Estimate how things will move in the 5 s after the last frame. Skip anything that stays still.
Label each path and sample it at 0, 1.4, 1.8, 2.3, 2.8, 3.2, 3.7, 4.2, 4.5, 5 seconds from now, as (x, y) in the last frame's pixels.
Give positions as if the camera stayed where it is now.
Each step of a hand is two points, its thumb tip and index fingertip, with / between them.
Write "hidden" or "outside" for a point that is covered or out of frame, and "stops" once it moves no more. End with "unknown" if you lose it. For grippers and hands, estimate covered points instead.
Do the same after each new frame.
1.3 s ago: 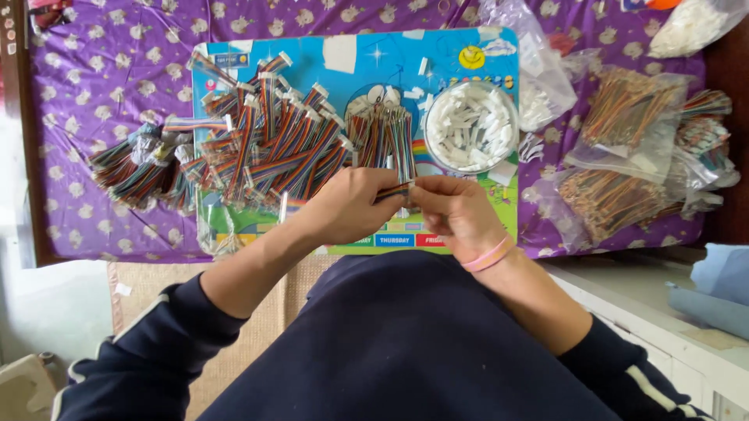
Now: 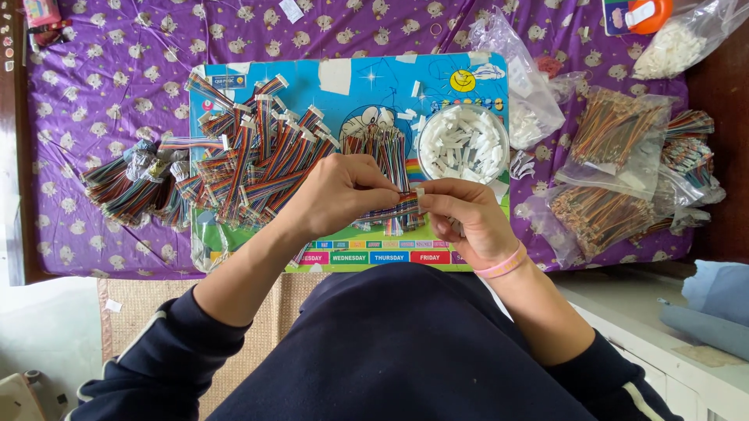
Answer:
rainbow ribbon cable: (365, 213) (348, 200) (284, 158) (266, 153) stops
rainbow ribbon cable: hidden hidden (398, 182) (394, 138) (375, 123) (376, 134) (377, 213) (371, 203) (363, 217) (356, 220)
small white plastic connector: (419, 193) (410, 192) (375, 180) (331, 166) stops
left hand: (400, 195)/(404, 194) (397, 193)/(400, 198) (316, 154)/(307, 126) (411, 194)/(411, 186) (418, 153)/(410, 177) (362, 82)/(374, 87) (421, 172)/(424, 179) (404, 155)/(411, 159) (409, 187)/(414, 194) (398, 192)/(402, 198)
right hand: (425, 202)/(419, 192) (411, 199)/(405, 189) (395, 220)/(408, 238) (402, 199)/(397, 199) (406, 198)/(409, 199) (410, 205)/(408, 206) (420, 151)/(414, 155) (434, 146)/(418, 134) (415, 167)/(405, 158) (409, 180)/(405, 160)

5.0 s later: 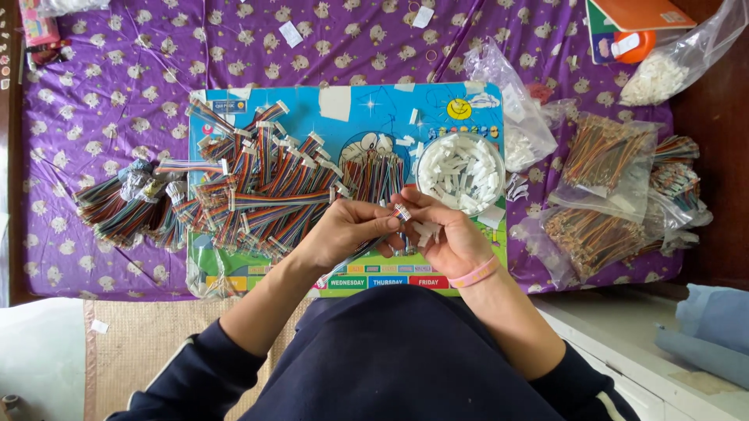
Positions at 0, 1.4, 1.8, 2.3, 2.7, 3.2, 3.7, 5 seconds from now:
rainbow ribbon cable: (357, 249) (348, 230) (346, 234) (349, 229) (349, 226) (349, 227) (348, 226) (348, 208)
small white plastic connector: hidden (416, 217) (412, 215) (415, 213) (415, 214) (415, 216) (411, 215) (411, 196)
left hand: (400, 224)/(404, 230) (408, 216)/(415, 220) (401, 227)/(403, 232) (399, 227)/(401, 230) (400, 227)/(402, 228) (399, 229)/(401, 232) (397, 224)/(398, 231) (405, 195)/(406, 215)
right hand: (410, 209)/(405, 190) (418, 215)/(407, 208) (419, 218)/(407, 204) (421, 215)/(409, 205) (422, 219)/(412, 206) (419, 216)/(411, 203) (412, 216)/(407, 211) (414, 199)/(412, 195)

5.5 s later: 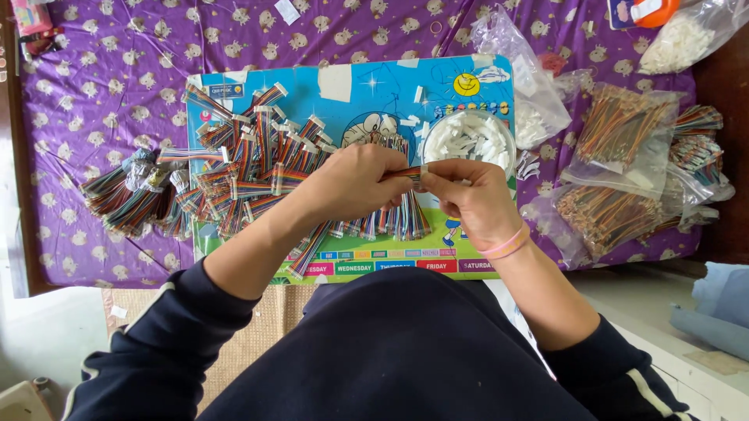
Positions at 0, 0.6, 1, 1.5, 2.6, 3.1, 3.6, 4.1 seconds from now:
rainbow ribbon cable: (349, 178) (347, 194) (306, 191) (286, 194) stops
rainbow ribbon cable: hidden hidden hidden (401, 191) (374, 154) (388, 230) (374, 218) (364, 226)
small white plastic connector: (424, 174) (412, 182) (362, 168) (333, 169) stops
left hand: (410, 178)/(403, 197) (403, 185)/(399, 206) (357, 176)/(357, 175) (386, 204)/(387, 205) (360, 103)/(376, 113) (426, 194)/(428, 201) (423, 181)/(424, 187) (406, 202)/(412, 207)
right hand: (421, 178)/(420, 172) (412, 183)/(413, 178) (420, 182)/(420, 194) (411, 238)/(423, 237) (412, 215)/(417, 233) (423, 154)/(421, 185) (427, 152)/(429, 187) (422, 189)/(411, 175)

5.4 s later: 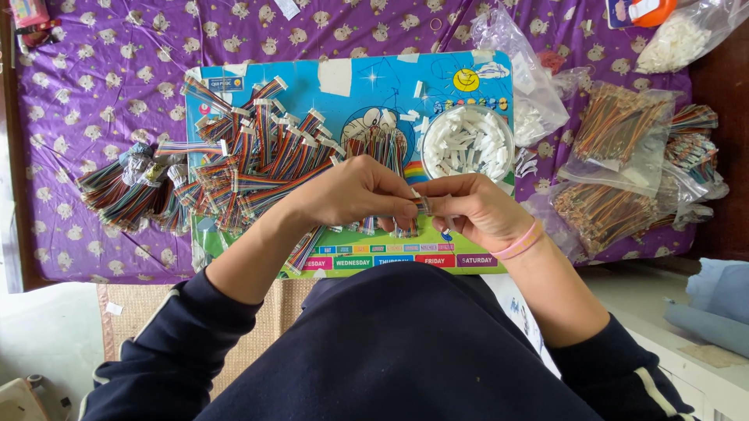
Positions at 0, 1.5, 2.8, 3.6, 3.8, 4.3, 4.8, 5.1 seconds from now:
rainbow ribbon cable: (355, 220) (352, 205) (349, 189) (349, 199) (312, 179) (303, 177) stops
rainbow ribbon cable: hidden hidden hidden hidden hidden (399, 186) (404, 130) (409, 123)
small white plastic connector: (425, 205) (414, 195) (416, 185) (411, 189) (364, 154) hidden hidden hidden
left hand: (418, 211)/(423, 215) (406, 203)/(405, 217) (404, 189)/(394, 203) (402, 197)/(390, 205) (359, 167)/(360, 170) (389, 211)/(391, 218) (416, 173)/(403, 185) (419, 185)/(406, 205)
right hand: (424, 210)/(413, 193) (415, 205)/(413, 196) (416, 192)/(415, 185) (408, 194)/(409, 190) (417, 198)/(428, 219) (399, 228)/(415, 231) (411, 197)/(410, 216) (419, 196)/(411, 195)

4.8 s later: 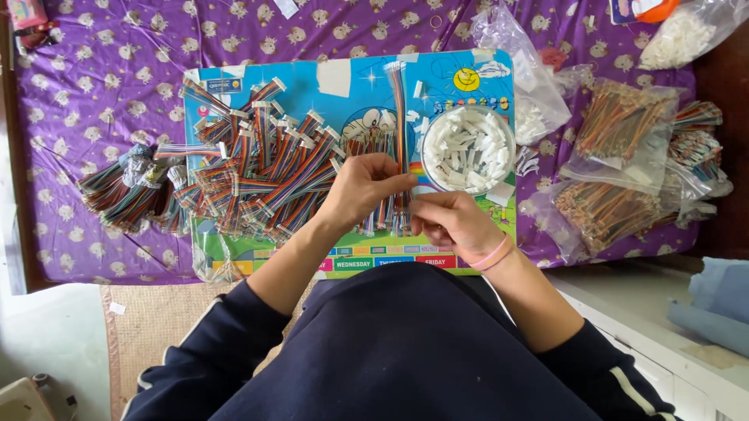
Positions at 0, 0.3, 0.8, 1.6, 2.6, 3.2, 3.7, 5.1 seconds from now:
rainbow ribbon cable: (400, 134) (405, 127) (378, 147) (380, 228) (360, 234) (355, 231) (352, 227) (347, 215)
left hand: (413, 178)/(400, 190) (416, 190)/(403, 210) (388, 130)/(398, 134) (424, 189)/(420, 202) (408, 210)/(412, 214) (402, 208)/(409, 211) (405, 212)/(413, 218) (400, 216)/(399, 220)
right hand: (408, 201)/(408, 220) (417, 200)/(408, 199) (409, 208)/(409, 212) (421, 165)/(414, 175) (416, 189)/(408, 179) (416, 179)/(404, 171) (415, 175)/(402, 166) (423, 204)/(413, 191)

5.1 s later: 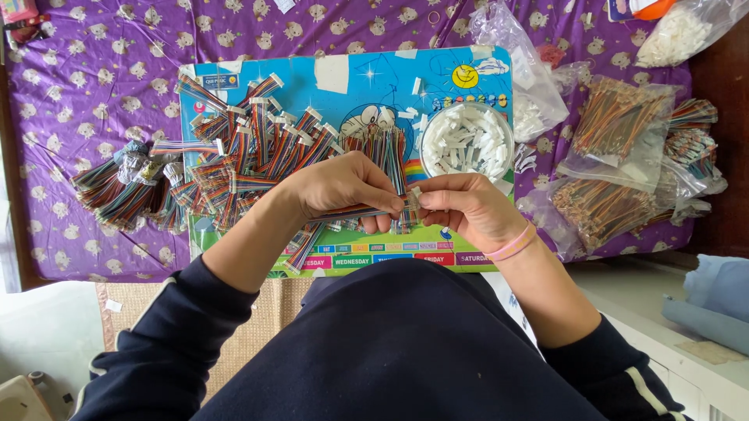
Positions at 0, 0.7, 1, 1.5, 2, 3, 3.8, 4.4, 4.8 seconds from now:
rainbow ribbon cable: hidden hidden hidden hidden hidden hidden (397, 152) (441, 138) (414, 125)
small white plastic connector: (417, 198) (415, 194) (415, 194) (412, 190) (414, 191) (409, 184) hidden hidden hidden
left hand: (402, 213)/(401, 216) (404, 206)/(402, 210) (405, 205)/(403, 209) (410, 199)/(409, 215) (408, 195)/(407, 216) (399, 185)/(394, 201) (401, 178)/(411, 182) (388, 149)/(398, 157) (427, 171)/(429, 189)
right hand: (425, 200)/(414, 188) (424, 199)/(416, 188) (422, 197)/(414, 189) (415, 197)/(413, 188) (416, 197)/(414, 191) (411, 188)/(410, 183) (409, 189)/(419, 202) (461, 181)/(461, 204) (426, 197)/(425, 209)

